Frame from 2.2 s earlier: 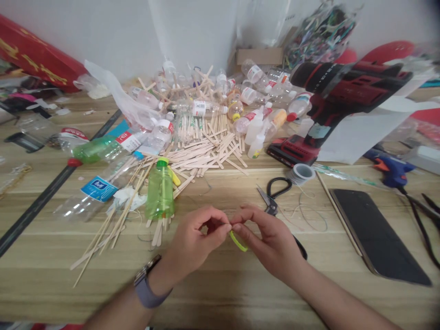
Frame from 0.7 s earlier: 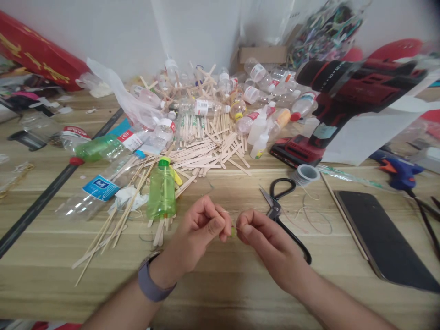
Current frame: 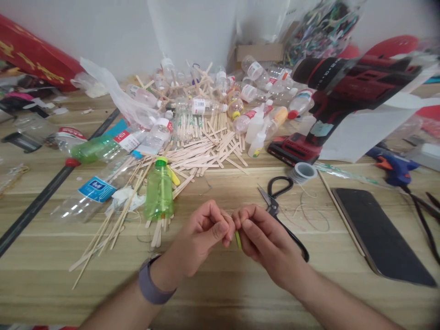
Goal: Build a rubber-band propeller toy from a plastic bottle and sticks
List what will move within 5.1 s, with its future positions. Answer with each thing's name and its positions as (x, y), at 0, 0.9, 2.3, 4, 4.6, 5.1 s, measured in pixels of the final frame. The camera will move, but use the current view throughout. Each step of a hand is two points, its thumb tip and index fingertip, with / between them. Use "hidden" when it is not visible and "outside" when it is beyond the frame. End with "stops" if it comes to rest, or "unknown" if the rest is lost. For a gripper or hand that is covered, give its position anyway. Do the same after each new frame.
green plastic bottle toy with stick propeller: (159, 192) (159, 192) (208, 206) (198, 207) (216, 209) (208, 200)
small yellow-green plastic pull ring with string: (238, 239) (245, 244) hidden hidden hidden hidden
left hand: (232, 223)/(220, 232) (237, 234)/(223, 237) (213, 195)/(203, 171) (188, 185)/(218, 188) (224, 201)/(215, 173) (215, 188)/(201, 172)
right hand: (241, 216)/(241, 229) (238, 213)/(241, 226) (258, 173)/(246, 176) (226, 118)/(202, 141) (233, 140)/(217, 159) (246, 162)/(236, 171)

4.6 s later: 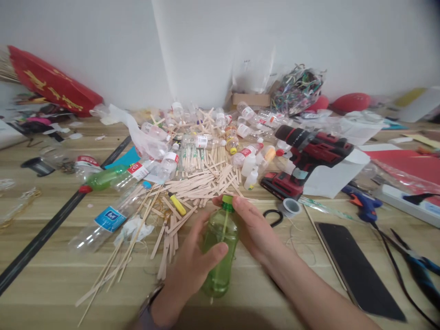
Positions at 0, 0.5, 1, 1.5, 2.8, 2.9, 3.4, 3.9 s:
green plastic bottle toy with stick propeller: (221, 247) (213, 236) (221, 232) (223, 235) (231, 266) (231, 268) (230, 240) (197, 263)
left hand: (226, 239)/(217, 210) (219, 227)/(206, 207) (230, 246)/(213, 214) (222, 249)/(207, 229) (234, 268)/(244, 266) (232, 268)/(245, 271) (240, 262)/(226, 234) (191, 230)/(224, 236)
right hand: (233, 196)/(221, 203) (242, 208)/(235, 213) (221, 195)/(216, 202) (233, 193)/(231, 197) (241, 208)/(231, 211) (241, 209)/(233, 214) (228, 198)/(233, 211) (228, 234)/(209, 243)

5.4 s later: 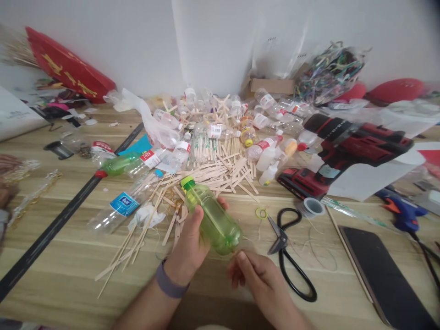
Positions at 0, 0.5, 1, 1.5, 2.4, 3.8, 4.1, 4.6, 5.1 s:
green plastic bottle toy with stick propeller: (214, 220) (214, 221) (215, 221) (218, 223) (223, 228) (227, 250) (232, 261) (237, 252) (208, 237)
small yellow-green plastic pull ring with string: (261, 214) (261, 214) (246, 215) hidden hidden hidden hidden hidden (273, 244)
left hand: (199, 203)/(214, 198) (199, 206)/(215, 201) (201, 207)/(216, 200) (205, 209)/(218, 203) (213, 217)/(234, 212) (208, 225)/(251, 252) (206, 237)/(253, 269) (240, 251)/(235, 230) (215, 230)/(215, 218)
right hand: (236, 249)/(229, 274) (235, 256)/(235, 268) (236, 255)/(237, 269) (240, 254)/(235, 278) (240, 265)/(232, 287) (247, 236)/(242, 241) (246, 246)/(241, 251) (246, 240)/(241, 247) (279, 247)/(274, 274)

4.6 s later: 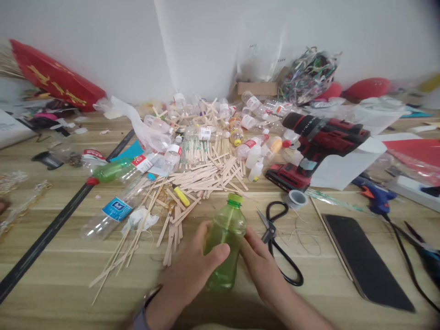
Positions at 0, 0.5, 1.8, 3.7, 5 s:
green plastic bottle toy with stick propeller: (226, 244) (198, 232) (204, 235) (212, 228) (206, 225)
small yellow-green plastic pull ring with string: hidden (258, 233) (239, 224) (247, 211) (233, 217)
left hand: (227, 242)/(225, 225) (203, 224)/(205, 214) (202, 225)/(215, 230) (208, 220)/(219, 218) (216, 252)/(206, 203)
right hand: (233, 231)/(231, 239) (261, 234)/(259, 260) (245, 214)/(251, 242) (254, 205)/(249, 230) (237, 205)/(239, 231)

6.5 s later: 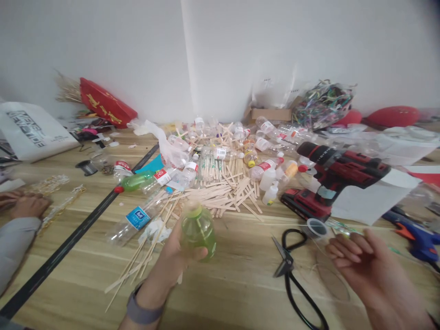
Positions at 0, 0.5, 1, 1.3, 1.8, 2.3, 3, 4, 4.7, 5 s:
green plastic bottle toy with stick propeller: (199, 233) (220, 244) (205, 237) (211, 239) (221, 246) (204, 229) (226, 244) (214, 230) (200, 223) (206, 229)
small yellow-green plastic pull ring with string: (343, 234) (263, 232) (331, 232) (318, 228) (247, 238) (294, 222) (244, 237) (246, 229) (253, 225) (256, 224)
left hand: (208, 247)/(202, 216) (232, 266)/(222, 220) (211, 254)/(209, 221) (217, 257)/(214, 220) (223, 258)/(227, 227) (202, 225)/(212, 217) (241, 264)/(229, 227) (229, 241)/(216, 214) (211, 226)/(202, 212) (218, 233)/(209, 215)
right hand: (352, 219)/(368, 253) (268, 223)/(267, 252) (335, 221)/(343, 247) (325, 222)/(328, 247) (254, 227)/(257, 253) (301, 214)/(302, 239) (247, 229)/(251, 261) (252, 221)/(249, 247) (352, 221)/(357, 246) (258, 218)/(257, 241)

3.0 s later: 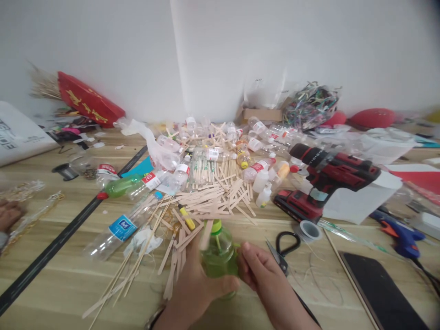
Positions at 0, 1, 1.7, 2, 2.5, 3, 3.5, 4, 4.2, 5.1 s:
green plastic bottle toy with stick propeller: (219, 256) (206, 241) (190, 233) (197, 239) (195, 237) (197, 239) (204, 248) (192, 239) (192, 239) (183, 238)
small yellow-green plastic pull ring with string: (238, 248) (239, 239) (247, 235) (250, 233) (273, 233) (279, 231) (231, 243) (304, 228) (289, 228) (343, 233)
left hand: (235, 279)/(222, 235) (222, 252)/(208, 222) (202, 237)/(194, 221) (210, 245)/(200, 223) (206, 242)/(199, 224) (207, 243)/(201, 225) (215, 253)/(211, 232) (198, 237)/(196, 224) (197, 239)/(195, 224) (184, 230)/(188, 222)
right hand: (241, 241)/(245, 274) (246, 231)/(243, 258) (345, 226)/(351, 251) (252, 228)/(251, 251) (280, 222)/(289, 244) (283, 221)/(284, 240) (237, 233)/(237, 259) (305, 221)/(316, 243) (291, 221)/(300, 244) (344, 222)/(347, 254)

